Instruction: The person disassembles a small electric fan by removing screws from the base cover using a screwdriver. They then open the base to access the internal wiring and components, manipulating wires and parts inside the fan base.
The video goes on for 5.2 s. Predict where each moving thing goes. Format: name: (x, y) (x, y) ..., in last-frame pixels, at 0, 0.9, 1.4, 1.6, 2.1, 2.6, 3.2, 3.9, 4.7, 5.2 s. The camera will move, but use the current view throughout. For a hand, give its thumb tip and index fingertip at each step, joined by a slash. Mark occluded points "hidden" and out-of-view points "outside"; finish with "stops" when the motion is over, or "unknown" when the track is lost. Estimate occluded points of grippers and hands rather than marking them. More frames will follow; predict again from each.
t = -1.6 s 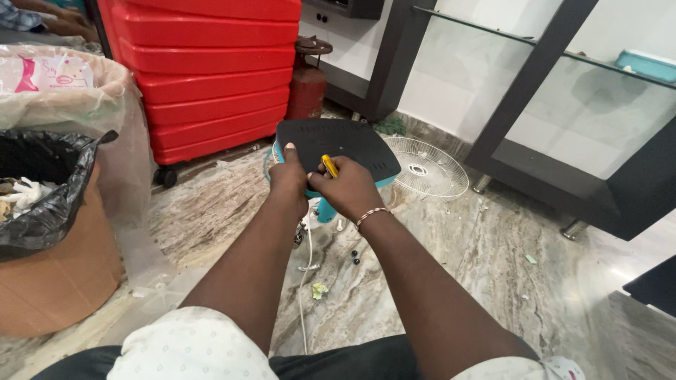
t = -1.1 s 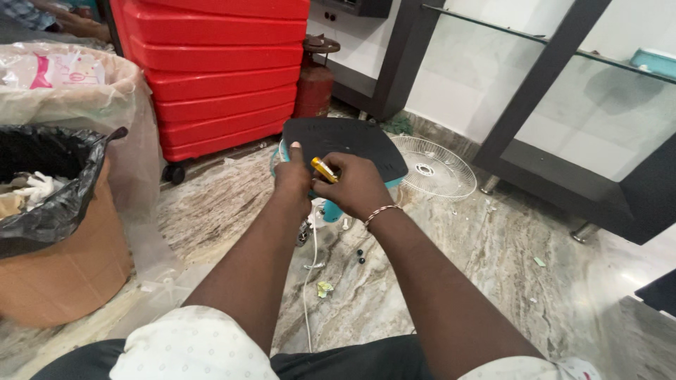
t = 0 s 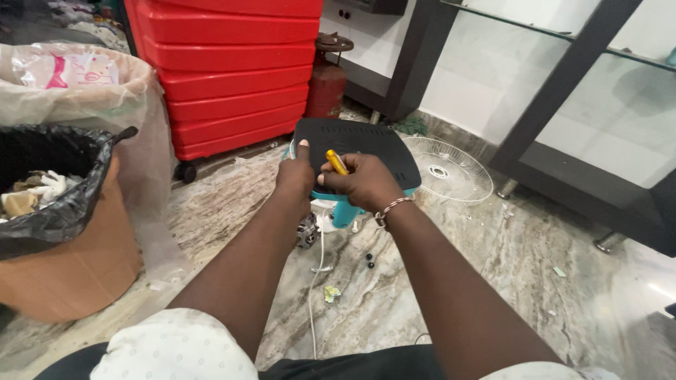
yellow-handled screwdriver: (338, 164) (401, 189) (413, 234) (403, 253) (381, 262) hidden hidden (370, 138) (350, 133) (330, 105)
black vented base cover: (357, 154) (335, 164) (304, 155) (307, 160) (328, 172) (336, 184) (332, 191) (306, 176) (300, 217) (312, 211)
teal fan base: (349, 197) (333, 214) (314, 194) (315, 206) (326, 183) (334, 191) (330, 200) (307, 184) (300, 223) (312, 216)
small black rubber foot: hidden (377, 132) (335, 108) (343, 116) (364, 129) (379, 146) (389, 162) (340, 119) (296, 137) (306, 133)
left hand: (302, 140)/(309, 162) (297, 161)/(288, 175) (263, 161)/(261, 172) (265, 166)/(265, 174) (283, 167)/(281, 176) (290, 174)/(282, 186) (283, 174)/(283, 182) (271, 170)/(240, 154) (296, 160)/(279, 148) (307, 156)/(300, 125)
right hand: (321, 180)/(326, 174) (384, 198)/(384, 187) (398, 237)/(397, 236) (388, 265)/(393, 262) (375, 273)/(379, 266) (378, 246)/(381, 252) (394, 166)/(381, 185) (348, 131)/(363, 141) (329, 133)/(346, 123) (325, 95)/(330, 83)

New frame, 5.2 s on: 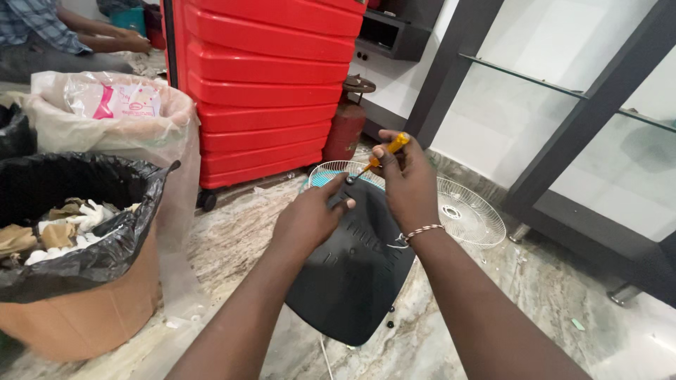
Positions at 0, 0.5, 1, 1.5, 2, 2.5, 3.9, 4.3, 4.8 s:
yellow-handled screwdriver: (380, 157) (379, 148) (377, 139) (377, 135) (385, 131) (387, 131) (386, 135) (382, 129) (377, 127)
black vented base cover: (351, 259) (351, 248) (358, 237) (361, 235) (360, 236) (361, 233) (362, 220) (358, 217) (364, 223)
teal fan base: (351, 264) (351, 253) (358, 241) (361, 239) (360, 240) (361, 238) (362, 224) (358, 221) (364, 227)
small black rubber foot: (350, 180) (353, 171) (359, 165) (360, 166) (363, 165) (367, 164) (365, 156) (359, 153) (365, 159)
left hand: (350, 203)/(342, 172) (356, 192)/(347, 166) (362, 186)/(353, 162) (364, 184)/(355, 165) (365, 179)/(360, 165) (365, 178)/(359, 165) (364, 168)/(356, 156) (358, 166)/(351, 153) (364, 171)/(358, 160)
right hand: (378, 148)/(381, 136) (378, 139)/(380, 131) (376, 133)/(386, 117) (376, 132)/(383, 106) (367, 125)/(386, 110) (380, 131)/(392, 109) (393, 126)/(397, 111) (372, 132)/(388, 108) (373, 130)/(377, 100)

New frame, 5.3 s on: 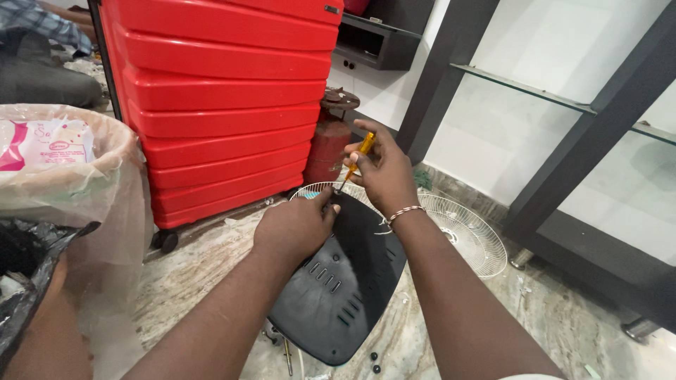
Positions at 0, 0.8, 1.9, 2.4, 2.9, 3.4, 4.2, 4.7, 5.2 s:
yellow-handled screwdriver: (358, 158) (366, 160) (369, 167) (373, 165) (408, 189) (408, 188) (417, 199) (410, 195) (406, 193)
black vented base cover: (337, 274) (342, 278) (344, 281) (364, 298) (364, 298) (362, 300) (361, 295) stops
teal fan base: (337, 280) (342, 284) (344, 287) (359, 301) (360, 301) (358, 303) (357, 298) stops
small black rubber foot: (337, 192) (343, 194) (345, 197) (373, 214) (377, 218) (383, 220) (378, 215) (375, 213) (372, 211)
left hand: (334, 210)/(330, 191) (340, 213)/(336, 192) (341, 215)/(336, 193) (370, 230)/(363, 212) (372, 234)/(368, 213) (378, 238)/(374, 217) (375, 232)/(368, 211) (372, 229)/(366, 207) (368, 228)/(362, 205)
right hand: (353, 156)/(354, 124) (363, 155)/(368, 137) (364, 165)/(365, 145) (367, 173)/(378, 143) (403, 185)/(427, 162) (404, 181)/(426, 161) (406, 185)/(445, 187) (401, 186)/(435, 179) (399, 189)/(422, 170)

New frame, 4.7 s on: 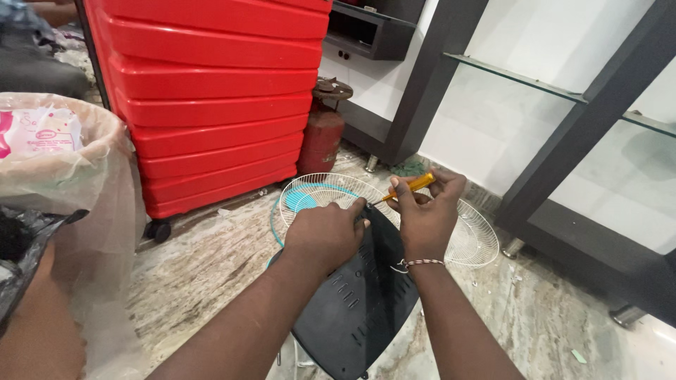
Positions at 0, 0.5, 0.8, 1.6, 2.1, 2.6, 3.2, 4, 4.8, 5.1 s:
yellow-handled screwdriver: (404, 189) (400, 186) (399, 183) (386, 174) (379, 173) (375, 175) (374, 173) (379, 174) stops
black vented base cover: (354, 289) (353, 288) (352, 286) (346, 287) (346, 289) (337, 281) (340, 285) stops
teal fan base: (350, 292) (348, 291) (347, 290) (341, 290) (343, 293) (335, 285) stops
small black rubber foot: (369, 207) (366, 205) (366, 204) (364, 207) (362, 208) (347, 200) (350, 201) (354, 204) stops
left hand: (365, 224)/(360, 202) (361, 222)/(356, 199) (361, 221)/(356, 199) (361, 224)/(357, 203) (358, 227)/(354, 205) (343, 218)/(340, 194) (344, 220)/(341, 196) (348, 221)/(345, 196) (349, 221)/(345, 197) (352, 223)/(349, 202)
right hand: (395, 179)/(429, 173) (393, 183)/(416, 164) (390, 180)/(412, 157) (377, 167)/(395, 149) (377, 166)/(384, 144) (373, 166)/(386, 145) (375, 162)/(389, 140) (379, 161)/(394, 148) (385, 164)/(394, 146) (377, 163)/(390, 147)

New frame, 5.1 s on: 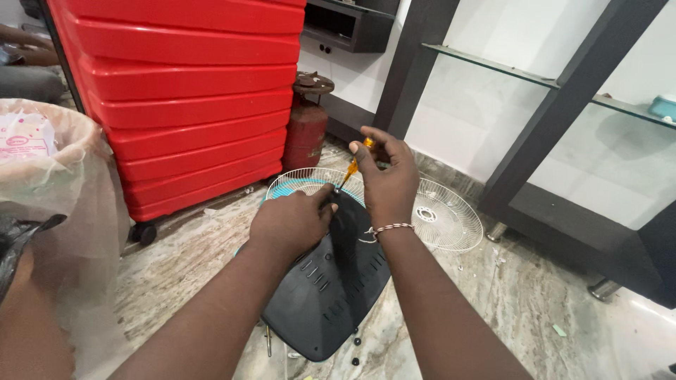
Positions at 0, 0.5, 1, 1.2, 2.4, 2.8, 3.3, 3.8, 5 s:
yellow-handled screwdriver: (356, 163) (358, 163) (354, 164) (360, 164) (389, 168) (350, 195) (344, 191) (401, 207) (373, 333)
black vented base cover: (324, 271) (322, 271) (324, 272) (323, 272) (324, 273) (320, 273) (322, 272) (333, 267) (289, 353)
teal fan base: (320, 274) (318, 274) (320, 275) (319, 275) (319, 277) (316, 276) (318, 275) (326, 269) (276, 328)
left hand: (331, 208)/(328, 189) (330, 207)/(326, 186) (331, 210)/(328, 187) (331, 209)/(327, 187) (330, 212)/(328, 191) (328, 208)/(326, 182) (324, 206)/(325, 182) (340, 209)/(335, 185) (329, 337)/(305, 300)
right hand: (353, 148)/(365, 131) (359, 152)/(372, 135) (352, 152)/(364, 135) (363, 153)/(370, 133) (371, 164)/(386, 147) (330, 195)/(341, 189) (332, 192)/(344, 182) (372, 212)/(380, 208) (371, 344)/(371, 336)

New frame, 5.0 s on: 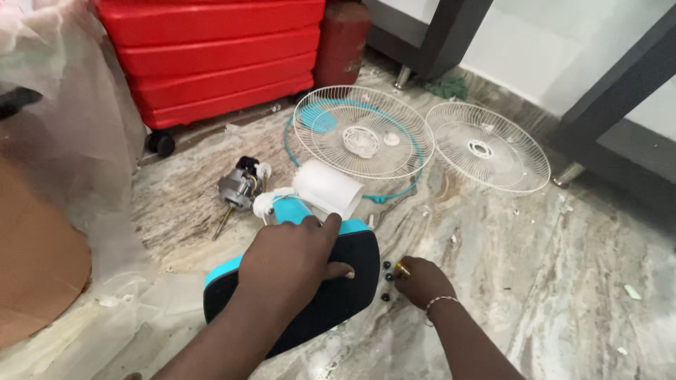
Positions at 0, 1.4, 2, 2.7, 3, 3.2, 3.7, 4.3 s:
yellow-handled screwdriver: (402, 270) (381, 240) (387, 231) (379, 215) (391, 211) (434, 195) (398, 152) (372, 121)
black vented base cover: (306, 287) (292, 249) (311, 179) (291, 171) (289, 168) (315, 170) (394, 164) hidden
teal fan base: (293, 259) (288, 237) (306, 186) (286, 178) (259, 175) (254, 177) (234, 164) (234, 163)
left hand: (353, 275)/(329, 231) (280, 204)/(250, 180) (208, 191)/(258, 191) (175, 173)/(241, 162) (151, 164)/(211, 152) (151, 163)/(203, 150) (155, 164)/(185, 141) (140, 163)/(180, 138)
right hand: (399, 281)/(400, 273) (361, 218)/(362, 244) (373, 205)/(361, 228) (355, 199)/(365, 223) (364, 193)/(373, 227) (413, 165)/(401, 179) (406, 160)/(397, 162) (357, 118)/(353, 138)

